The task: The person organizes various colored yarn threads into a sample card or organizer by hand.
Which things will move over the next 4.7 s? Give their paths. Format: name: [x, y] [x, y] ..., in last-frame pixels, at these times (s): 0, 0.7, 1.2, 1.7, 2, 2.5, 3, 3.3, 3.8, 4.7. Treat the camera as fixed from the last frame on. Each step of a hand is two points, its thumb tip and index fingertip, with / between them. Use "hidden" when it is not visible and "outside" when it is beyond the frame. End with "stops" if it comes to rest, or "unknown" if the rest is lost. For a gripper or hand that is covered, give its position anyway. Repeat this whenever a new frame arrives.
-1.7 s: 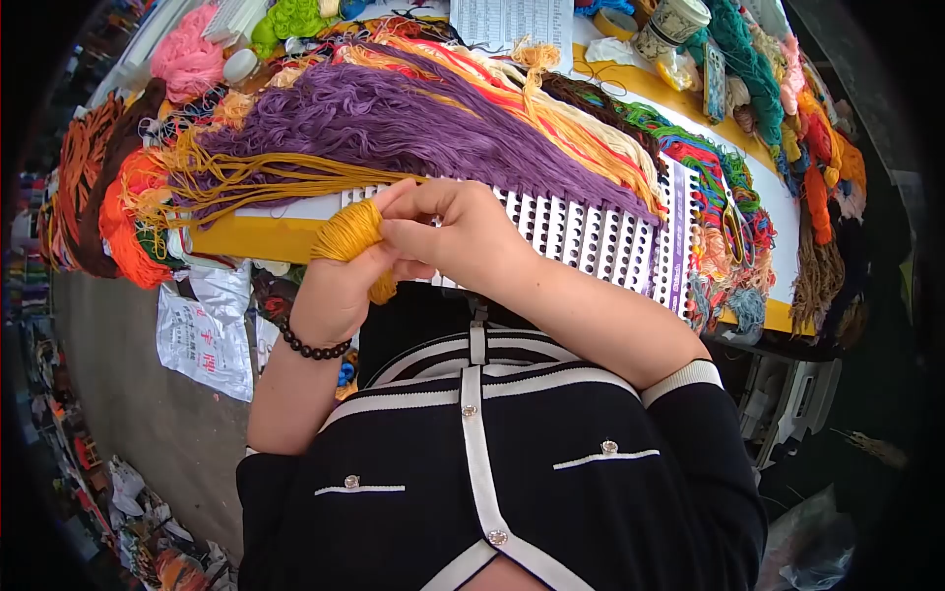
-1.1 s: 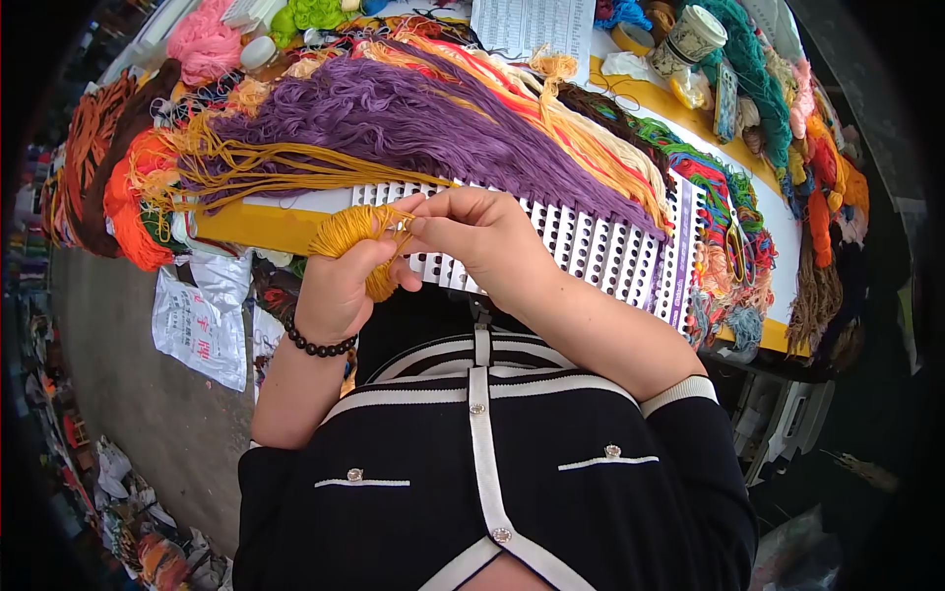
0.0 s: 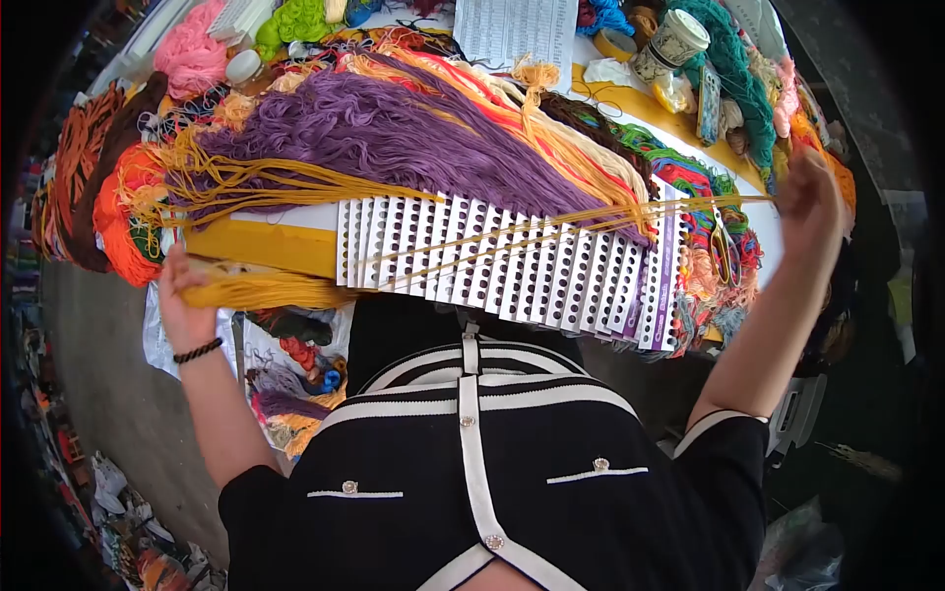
mustard yellow yarn bundle: [222, 288] [402, 186] [387, 174] [354, 156] [215, 195] [360, 250] [324, 254] [230, 282] [367, 247] [275, 270]
left hand: [169, 260]/[177, 243] [459, 200]/[455, 193] [449, 192]/[446, 182] [402, 168]/[408, 143] [177, 138]/[185, 117] [407, 268]/[420, 215] [357, 260]/[379, 228] [185, 254]/[199, 212] [413, 261]/[435, 214] [243, 221]/[269, 195]
right hand: [817, 171]/[806, 159] [480, 200]/[480, 218] [491, 197]/[487, 201] [486, 202]/[482, 202] [485, 207]/[480, 204] [401, 257]/[391, 264] [450, 224]/[434, 223] [823, 171]/[816, 157] [441, 245]/[425, 243] [773, 162]/[768, 182]

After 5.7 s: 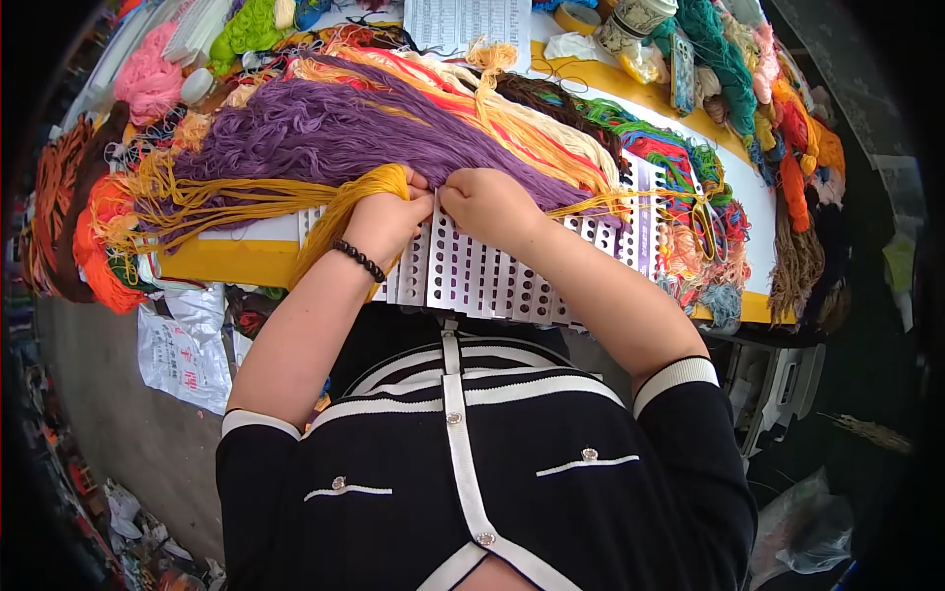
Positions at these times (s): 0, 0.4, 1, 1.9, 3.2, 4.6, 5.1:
mustard yellow yarn bundle: [376, 186] [365, 180] [195, 218] [302, 276] [213, 259] [406, 192] [234, 215]
left hand: [436, 202]/[429, 190] [425, 181]/[423, 171] [154, 165]/[165, 147] [345, 279]/[360, 237] [225, 233]/[246, 205] [461, 214]/[472, 185] [201, 154]/[228, 141]
right hand: [449, 196]/[454, 208] [461, 188]/[457, 190] [454, 202]/[453, 195] [362, 270]/[351, 275] [656, 140]/[643, 126] [488, 183]/[483, 186] [465, 205]/[461, 202]

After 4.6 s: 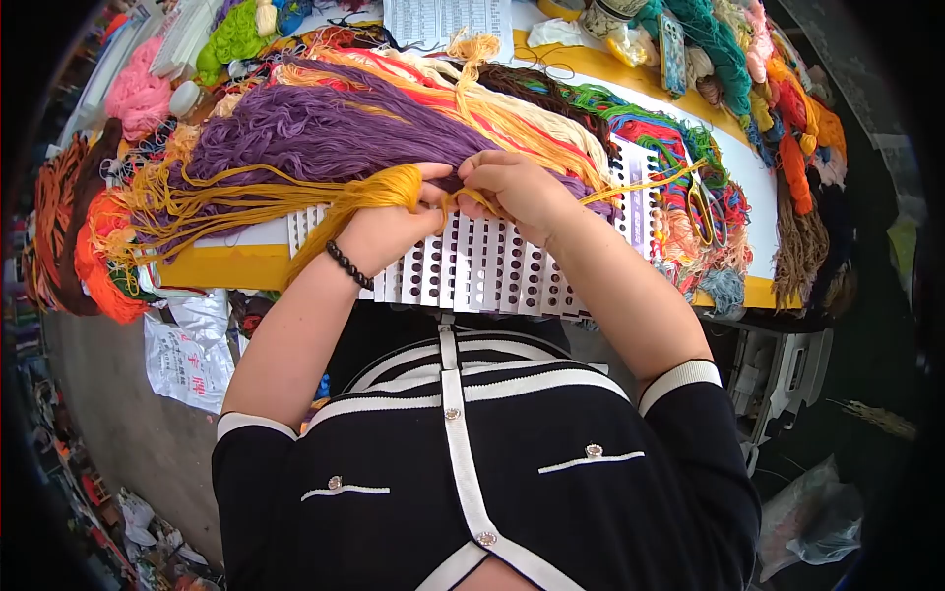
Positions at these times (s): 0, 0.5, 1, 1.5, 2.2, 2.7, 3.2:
mustard yellow yarn bundle: [387, 189] [222, 222] [305, 276] [303, 277] [288, 279] [256, 242] [393, 187]
left hand: [444, 208]/[453, 178] [186, 167]/[212, 152] [361, 287]/[371, 227] [343, 286]/[359, 228] [312, 273]/[333, 241] [291, 232]/[315, 204] [453, 205]/[446, 192]
right hand: [468, 175]/[463, 179] [447, 199]/[444, 196] [346, 278]/[340, 283] [361, 274]/[351, 270] [407, 217]/[389, 213] [586, 171]/[580, 161] [471, 197]/[471, 218]

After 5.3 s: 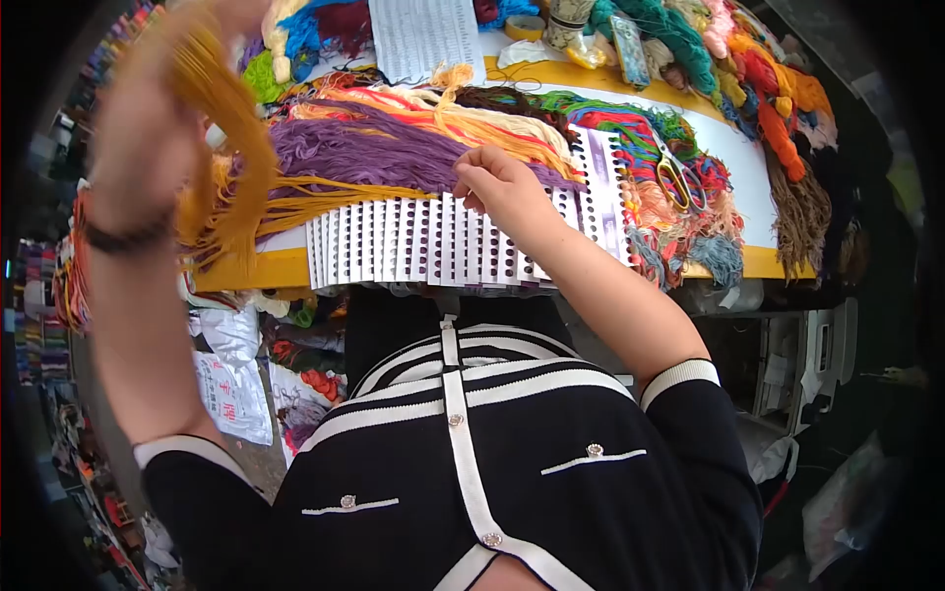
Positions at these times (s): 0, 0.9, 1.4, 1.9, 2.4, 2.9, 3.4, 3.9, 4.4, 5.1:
mustard yellow yarn bundle: [222, 103] [332, 226] [275, 235] [368, 190] [369, 182] [358, 184] [351, 184] [350, 189] [359, 190] [367, 195]
left hand: [190, 35]/[228, 10] [359, 219]/[382, 195] [224, 195]/[239, 179] [439, 194]/[439, 190] [434, 192]/[429, 182] [413, 178]/[414, 179] [399, 186]/[396, 180] [396, 192]/[391, 178] [406, 194]/[406, 177] [413, 196]/[418, 183]
right hand: [460, 174]/[456, 179] [442, 176]/[423, 183] [677, 120]/[674, 120] [463, 193]/[463, 210] [465, 190]/[465, 199] [472, 187]/[466, 186] [469, 192]/[466, 192] [466, 195]/[465, 198] [428, 199]/[428, 187] [443, 218]/[439, 219]

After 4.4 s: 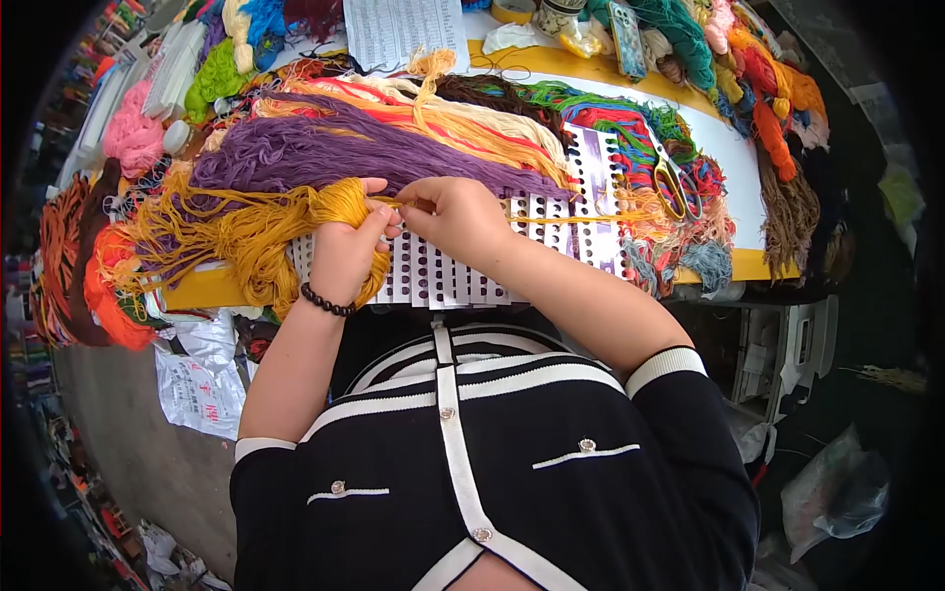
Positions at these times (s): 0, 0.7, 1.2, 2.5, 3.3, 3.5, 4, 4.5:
mustard yellow yarn bundle: [332, 205] [341, 211] [369, 196] [331, 236] [254, 231] [271, 247] [353, 200] [361, 193]
left hand: [385, 209]/[385, 187] [394, 211]/[398, 193] [423, 216]/[422, 172] [372, 253]/[391, 208] [133, 259]/[133, 237] [178, 219]/[190, 194] [431, 197]/[436, 194] [445, 204]/[437, 192]
right hand: [410, 214]/[410, 199] [428, 236]/[423, 234] [465, 192]/[455, 183] [384, 236]/[377, 236] [809, 168]/[804, 163] [721, 149]/[718, 140] [462, 200]/[464, 223] [462, 199]/[464, 220]

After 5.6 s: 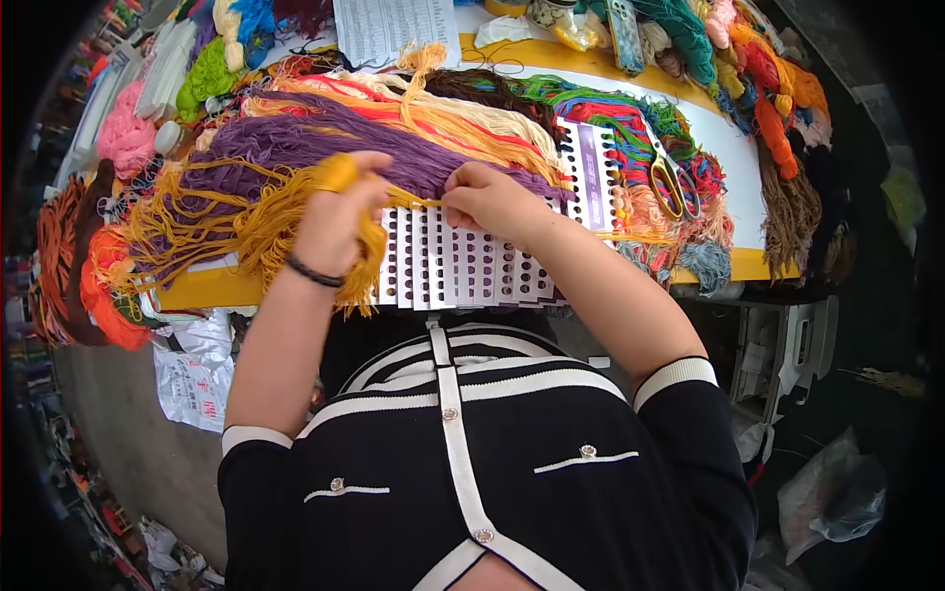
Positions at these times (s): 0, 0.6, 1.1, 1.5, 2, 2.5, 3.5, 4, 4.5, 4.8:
mustard yellow yarn bundle: [322, 185] [306, 233] [309, 251] [254, 259] [336, 203] [365, 186] [259, 228] [335, 241] stops
left hand: [382, 188]/[386, 162] [353, 246]/[374, 200] [354, 268]/[380, 223] [160, 255]/[161, 231] [404, 197]/[422, 195] [450, 200]/[441, 190] [199, 151]/[219, 131] [387, 255]/[399, 203] [371, 263]/[391, 213] [376, 261]/[398, 215]
right hand: [448, 198]/[446, 195] [377, 235]/[376, 234] [372, 259]/[361, 260] [765, 157]/[752, 149] [469, 202]/[473, 208] [463, 197]/[470, 217] [461, 204]/[462, 202] [379, 251]/[370, 252] [391, 241]/[381, 246] [388, 254]/[378, 251]

